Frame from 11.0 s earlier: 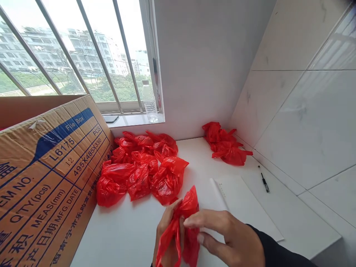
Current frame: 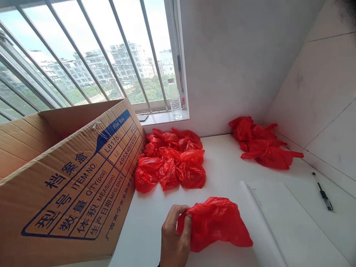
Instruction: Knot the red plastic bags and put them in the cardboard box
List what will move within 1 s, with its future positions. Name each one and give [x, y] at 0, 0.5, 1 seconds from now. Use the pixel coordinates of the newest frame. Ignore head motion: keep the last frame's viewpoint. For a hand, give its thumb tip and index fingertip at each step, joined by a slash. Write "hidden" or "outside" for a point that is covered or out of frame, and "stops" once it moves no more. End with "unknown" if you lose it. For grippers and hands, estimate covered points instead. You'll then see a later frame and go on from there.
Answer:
left hand: [190, 214]/[192, 212] [190, 217]/[191, 218] [180, 216]/[181, 215]

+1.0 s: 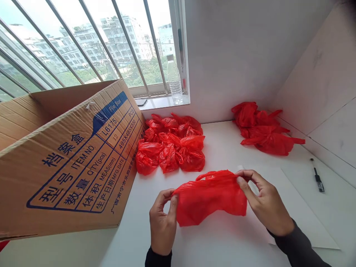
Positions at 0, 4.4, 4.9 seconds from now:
red plastic bag: [210, 197] [209, 196] [204, 207]

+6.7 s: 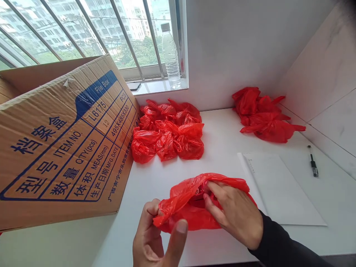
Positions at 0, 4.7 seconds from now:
red plastic bag: [197, 202] [200, 214]
left hand: [179, 214]/[169, 217] [170, 243]/[166, 205]
right hand: [209, 195]/[208, 199] [225, 178]/[224, 184]

